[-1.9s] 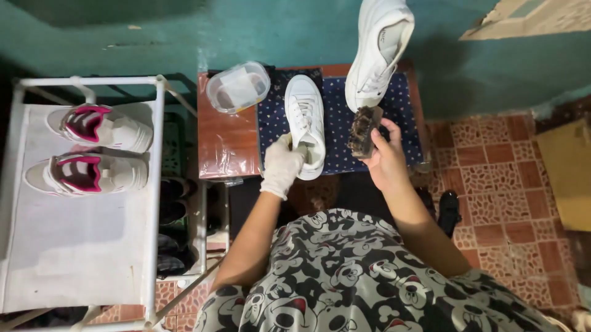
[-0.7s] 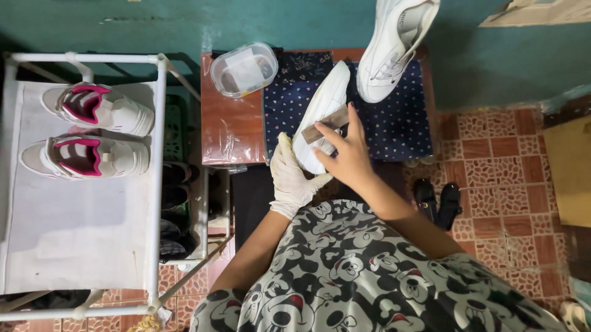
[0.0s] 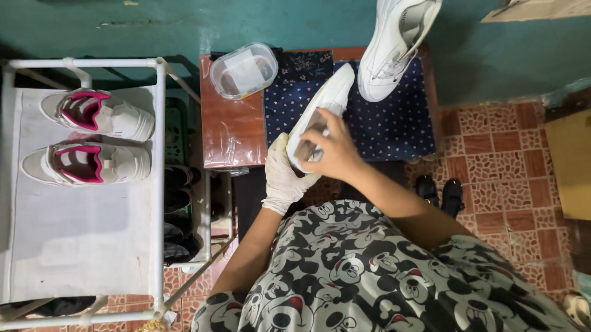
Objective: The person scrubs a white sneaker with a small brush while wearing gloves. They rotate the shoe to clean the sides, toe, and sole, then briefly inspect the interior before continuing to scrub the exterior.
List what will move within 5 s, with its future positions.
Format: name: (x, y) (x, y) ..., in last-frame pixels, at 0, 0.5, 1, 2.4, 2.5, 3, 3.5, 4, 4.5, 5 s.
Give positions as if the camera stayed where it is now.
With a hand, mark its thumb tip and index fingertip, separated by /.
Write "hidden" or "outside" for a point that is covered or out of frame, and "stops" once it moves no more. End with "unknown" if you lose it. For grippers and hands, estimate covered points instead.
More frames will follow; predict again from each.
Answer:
small brown shoe brush: (311, 137) (337, 98) (312, 142) (312, 135) (328, 111) (310, 149) (333, 111) (320, 113) (293, 140) (310, 113)
left hand: (321, 171)/(282, 134) (320, 172)/(283, 132) (319, 172)/(283, 132) (317, 173)/(277, 138) (317, 174)/(274, 139) (305, 169)/(271, 140) (317, 177)/(278, 139) stops
right hand: (302, 162)/(302, 138) (323, 118)/(330, 98) (303, 165)/(302, 145) (302, 160)/(303, 139) (316, 136)/(322, 112) (300, 171)/(301, 153) (319, 133)/(325, 112) (303, 131)/(309, 116) (286, 163)/(285, 143) (297, 137)/(299, 115)

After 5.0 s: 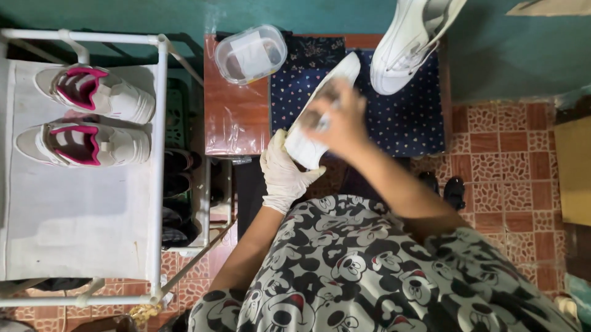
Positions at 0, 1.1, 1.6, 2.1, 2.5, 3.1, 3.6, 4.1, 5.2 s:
small brown shoe brush: (319, 105) (339, 119) (327, 139) (337, 135) (350, 121) (339, 141) (332, 107) (302, 131) (342, 83)
left hand: (321, 172)/(281, 130) (320, 175)/(283, 134) (320, 168)/(283, 134) (321, 174)/(284, 134) (323, 173)/(283, 134) (320, 171)/(283, 134) (317, 173)/(280, 133) (305, 173)/(272, 136) (315, 176)/(277, 137)
right hand: (305, 129)/(309, 107) (321, 141)/(328, 123) (312, 160)/(318, 145) (321, 157)/(331, 138) (330, 140)/(345, 122) (322, 158)/(333, 141) (313, 126)/(322, 108) (290, 154)/(291, 133) (322, 102)/(335, 83)

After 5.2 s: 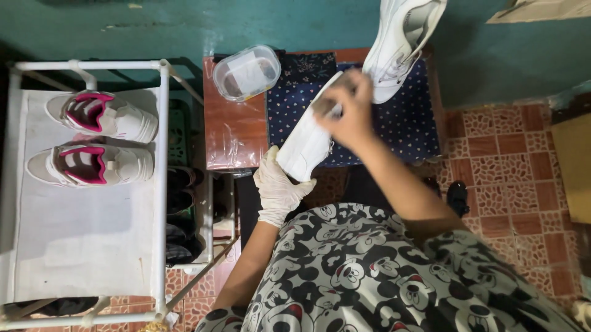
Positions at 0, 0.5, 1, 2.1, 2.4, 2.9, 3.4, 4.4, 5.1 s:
white sneaker: (310, 129) (301, 138) (300, 137) (302, 139) (300, 140) (300, 140) (301, 139) stops
small brown shoe brush: (333, 94) (312, 139) (334, 109) (342, 95) (344, 85) (316, 109) (299, 133) (320, 124) (319, 131)
left hand: (313, 184)/(275, 148) (297, 195)/(261, 154) (299, 192)/(263, 155) (301, 192)/(263, 154) (301, 193)/(262, 153) (301, 191)/(263, 155) (300, 193)/(263, 157) (298, 193)/(261, 154) (302, 190)/(262, 154)
right hand: (316, 113)/(327, 94) (301, 162)/(303, 142) (314, 128)/(330, 108) (322, 113)/(339, 91) (328, 99)/(344, 78) (298, 126)/(308, 105) (292, 150)/(294, 136) (307, 148)/(315, 129) (306, 156)/(314, 134)

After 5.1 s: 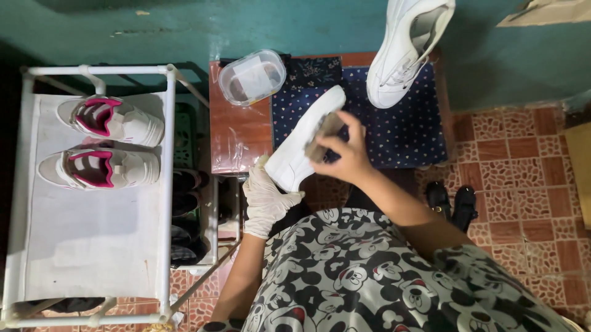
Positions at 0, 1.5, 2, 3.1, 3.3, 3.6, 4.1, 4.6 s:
white sneaker: (303, 140) (305, 143) (306, 144) (309, 139) (310, 128) stops
small brown shoe brush: (324, 136) (343, 92) (347, 86) (302, 134) (293, 154) (302, 159) (329, 132) (312, 169)
left hand: (306, 195)/(267, 158) (313, 180)/(258, 156) (304, 196)/(266, 158) (307, 190)/(269, 160) (316, 177)/(274, 148) (302, 165)/(276, 144) (317, 196)/(277, 144) (310, 183)/(276, 146)
right hand: (311, 161)/(319, 139) (324, 111)/(337, 90) (330, 101)/(349, 79) (290, 155)/(292, 133) (285, 178)/(284, 156) (289, 182)/(291, 164) (313, 153)/(323, 133) (303, 193)/(304, 176)

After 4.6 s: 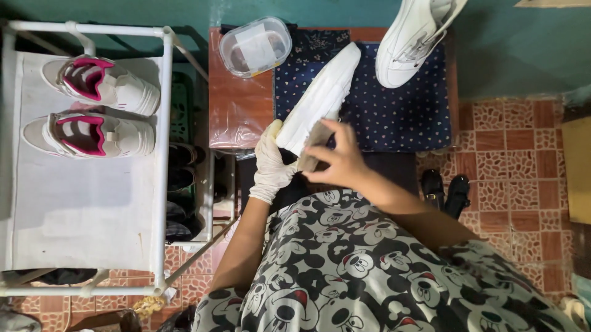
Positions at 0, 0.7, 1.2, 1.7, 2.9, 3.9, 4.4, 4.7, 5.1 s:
white sneaker: (319, 102) (319, 102) (321, 103) (320, 101) (320, 100) (303, 114) stops
small brown shoe brush: (315, 146) (324, 134) (339, 119) (319, 143) (346, 111) (341, 93) (328, 115) (346, 86) (338, 90)
left hand: (311, 160)/(278, 120) (314, 167)/(278, 120) (320, 161)/(281, 119) (319, 148)/(280, 121) (318, 159)/(280, 122) (305, 172)/(264, 134) stops
right hand: (304, 170)/(306, 152) (309, 158)/(316, 137) (317, 139)/(331, 120) (306, 167)/(311, 148) (327, 132)/(343, 109) (322, 117)/(335, 93) (311, 137)/(323, 112) (324, 104)/(349, 72) (323, 108)/(342, 68)

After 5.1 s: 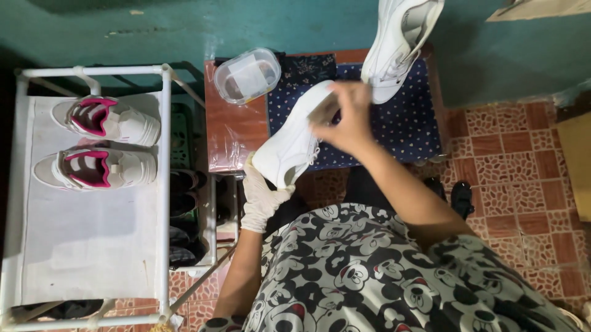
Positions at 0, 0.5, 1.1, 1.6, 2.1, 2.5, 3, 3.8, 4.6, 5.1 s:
white sneaker: (295, 136) (294, 141) (284, 141) (283, 141) (282, 139) (282, 139) (289, 149) (298, 160) stops
small brown shoe brush: (326, 109) (345, 78) (339, 100) (324, 121) (333, 115) (326, 123) (356, 106) (352, 111) (363, 131) (373, 126)
left hand: (299, 184)/(259, 154) (283, 187)/(248, 152) (275, 188)/(240, 151) (277, 184)/(240, 146) (276, 183)/(240, 145) (274, 184)/(239, 147) (285, 190)/(243, 156) (292, 202)/(261, 163) (277, 198)/(256, 162) (276, 197)/(255, 162)
right hand: (313, 127)/(328, 89) (326, 91)/(349, 66) (325, 116)/(342, 83) (312, 145)/(326, 111) (316, 134)/(335, 101) (313, 147)/(327, 114) (341, 120)/(369, 87) (334, 128)/(354, 92) (347, 147)/(373, 114) (361, 134)/(388, 108)

